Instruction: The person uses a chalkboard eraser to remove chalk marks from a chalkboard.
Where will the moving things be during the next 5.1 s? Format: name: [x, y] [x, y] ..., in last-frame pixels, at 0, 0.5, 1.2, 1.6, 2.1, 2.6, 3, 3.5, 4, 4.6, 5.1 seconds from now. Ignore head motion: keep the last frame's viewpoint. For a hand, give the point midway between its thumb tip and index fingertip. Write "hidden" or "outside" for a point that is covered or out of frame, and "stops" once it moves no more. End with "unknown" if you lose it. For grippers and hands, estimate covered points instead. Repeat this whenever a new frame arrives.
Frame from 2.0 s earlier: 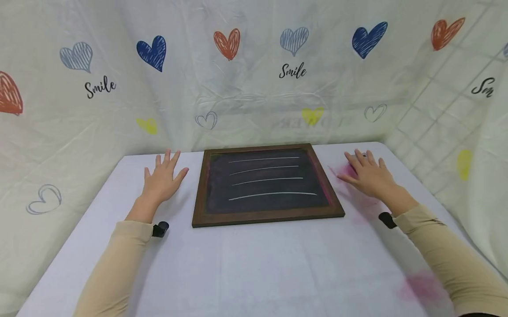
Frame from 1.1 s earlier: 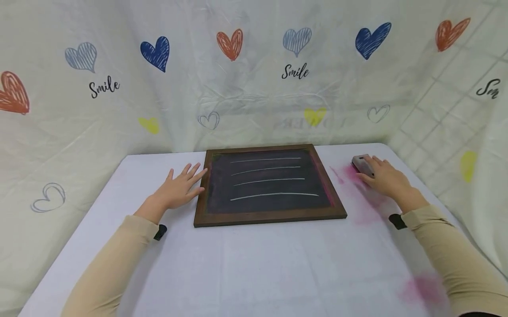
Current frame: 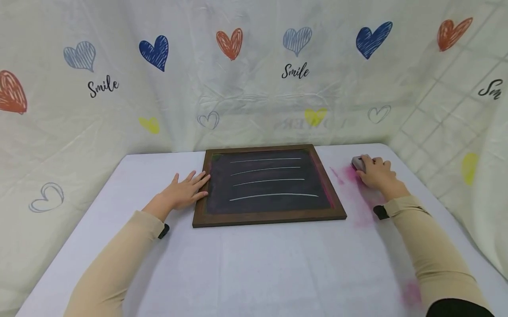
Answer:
gray chalkboard eraser: [363, 166] [361, 165] [361, 164] [356, 165] [342, 167] [324, 174] [312, 181] [306, 189] [301, 190] [290, 190] [267, 192]
right hand: [369, 163] [371, 161] [370, 161] [363, 161] [348, 164] [330, 174] [318, 182] [312, 191] [307, 192] [294, 191] [271, 193]

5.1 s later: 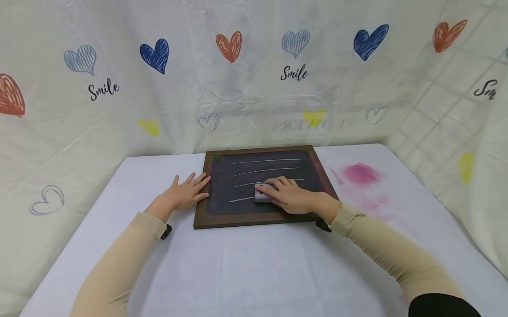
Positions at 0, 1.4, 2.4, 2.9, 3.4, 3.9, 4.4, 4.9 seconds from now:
gray chalkboard eraser: [268, 193] [252, 195] [300, 187] [255, 193] [225, 201] [271, 187] [296, 183] [256, 189]
right hand: [271, 193] [255, 197] [303, 189] [257, 196] [228, 203] [274, 189] [297, 184] [257, 191]

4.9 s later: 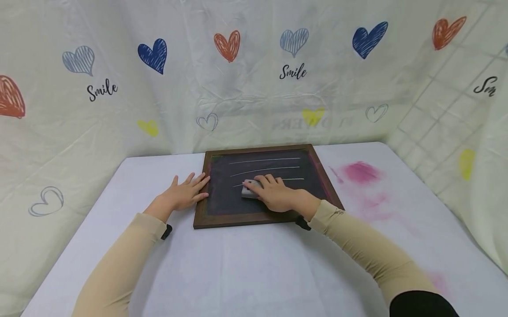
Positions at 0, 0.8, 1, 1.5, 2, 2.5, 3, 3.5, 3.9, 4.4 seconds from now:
gray chalkboard eraser: [255, 188] [244, 194] [268, 189] [303, 184] [266, 189] [230, 195] [242, 193] [287, 187] [307, 183] [287, 186]
right hand: [257, 191] [246, 197] [269, 191] [305, 186] [268, 191] [231, 198] [244, 196] [289, 188] [309, 186] [289, 188]

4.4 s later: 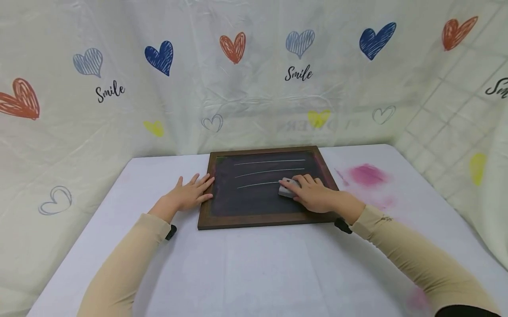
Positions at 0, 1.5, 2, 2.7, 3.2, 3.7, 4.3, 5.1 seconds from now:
gray chalkboard eraser: [291, 188] [242, 195] [293, 186] [280, 189] [254, 194] [269, 190] [294, 186] [242, 194]
right hand: [293, 190] [244, 198] [296, 188] [282, 190] [256, 198] [271, 192] [296, 187] [243, 198]

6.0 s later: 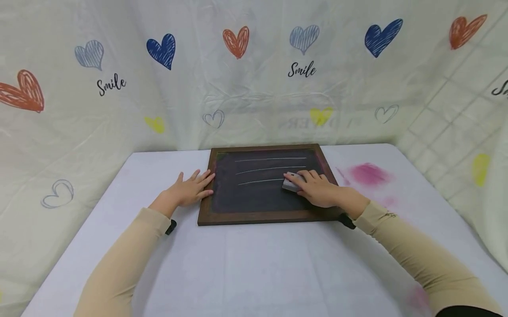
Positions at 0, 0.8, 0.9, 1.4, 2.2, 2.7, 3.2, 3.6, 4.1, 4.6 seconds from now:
gray chalkboard eraser: [295, 182] [256, 189] [248, 192] [261, 191] [311, 181] [311, 177] [295, 174] [280, 175] [246, 179] [226, 184]
right hand: [297, 184] [258, 192] [250, 195] [263, 194] [314, 183] [315, 178] [297, 176] [281, 175] [246, 181] [227, 186]

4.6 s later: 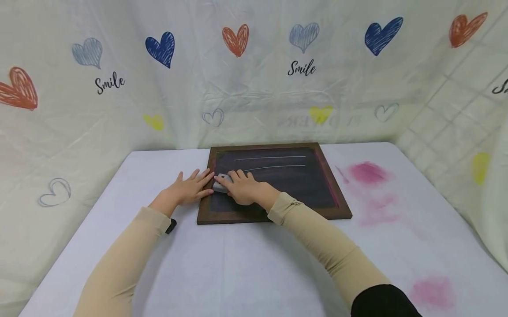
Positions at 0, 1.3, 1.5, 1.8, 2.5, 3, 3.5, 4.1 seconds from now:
gray chalkboard eraser: [225, 183] [292, 171] [277, 172] [252, 175] [252, 180] [300, 173] [291, 175] [242, 191]
right hand: [227, 185] [293, 172] [279, 172] [254, 177] [255, 182] [302, 174] [293, 176] [245, 193]

